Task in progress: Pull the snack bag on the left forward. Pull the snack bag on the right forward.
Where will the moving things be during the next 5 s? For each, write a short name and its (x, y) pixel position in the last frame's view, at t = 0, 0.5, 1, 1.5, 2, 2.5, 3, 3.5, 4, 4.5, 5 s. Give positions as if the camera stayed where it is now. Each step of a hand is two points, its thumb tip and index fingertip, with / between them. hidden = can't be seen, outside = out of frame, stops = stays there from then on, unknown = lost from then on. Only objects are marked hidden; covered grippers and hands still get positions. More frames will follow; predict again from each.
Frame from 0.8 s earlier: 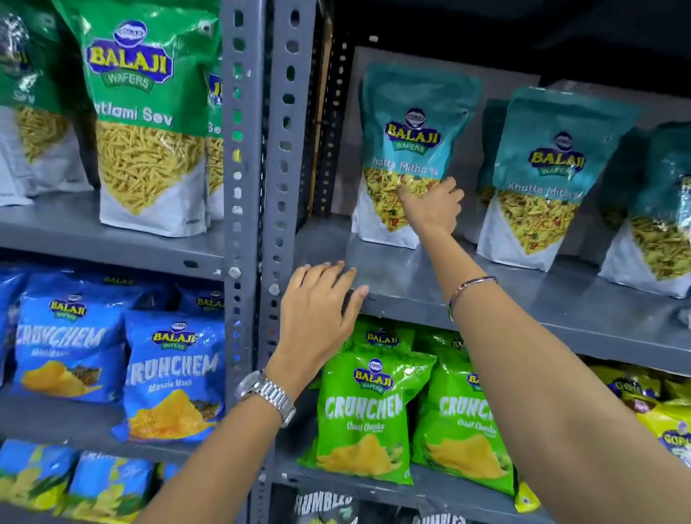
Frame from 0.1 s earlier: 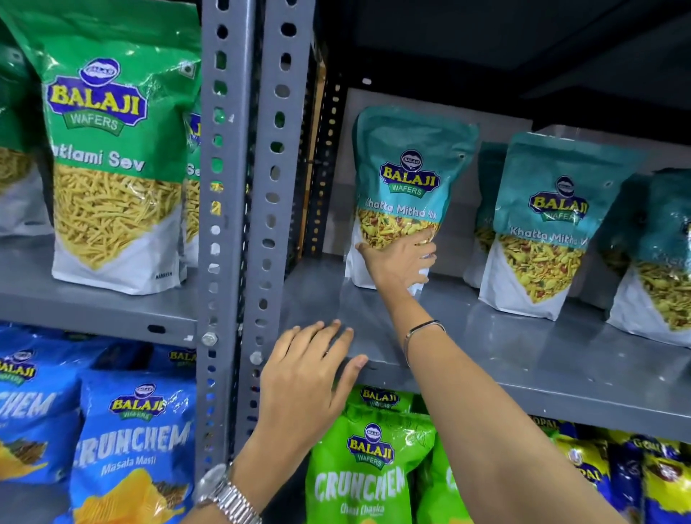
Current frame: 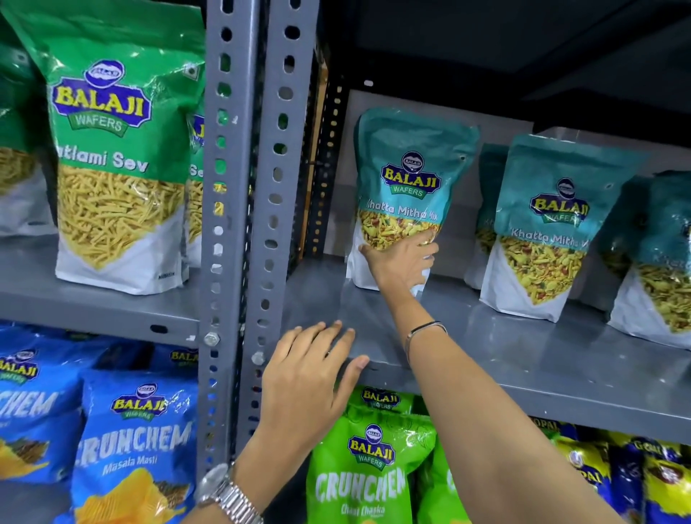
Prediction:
teal Balaji Khatta Mitha snack bag: (407, 200) (413, 205) (424, 213) (432, 215) stops
teal Balaji Khatta Mitha snack bag: (551, 228) (551, 228) (551, 228) (551, 228) (551, 228) (551, 228) (551, 228) (551, 228) (550, 230) (562, 234) (618, 252)
left hand: (358, 351)/(345, 333) (358, 352)/(343, 336) (360, 359)/(339, 343) (362, 361)/(340, 347) (360, 362)/(339, 349) (362, 365)/(343, 321) (545, 380)/(520, 357) (545, 383)/(502, 366) (538, 384)/(503, 363) (539, 388)/(506, 369) (532, 395)/(503, 375)
right hand: (360, 244)/(434, 233) (362, 253)/(441, 239) (363, 268)/(460, 253) (366, 278)/(470, 264) (365, 281)/(471, 265) (404, 271)/(495, 270) (620, 293)/(670, 299) (529, 261)/(591, 264) (504, 266)/(585, 259) (515, 275)/(599, 265) (560, 310)/(680, 296)

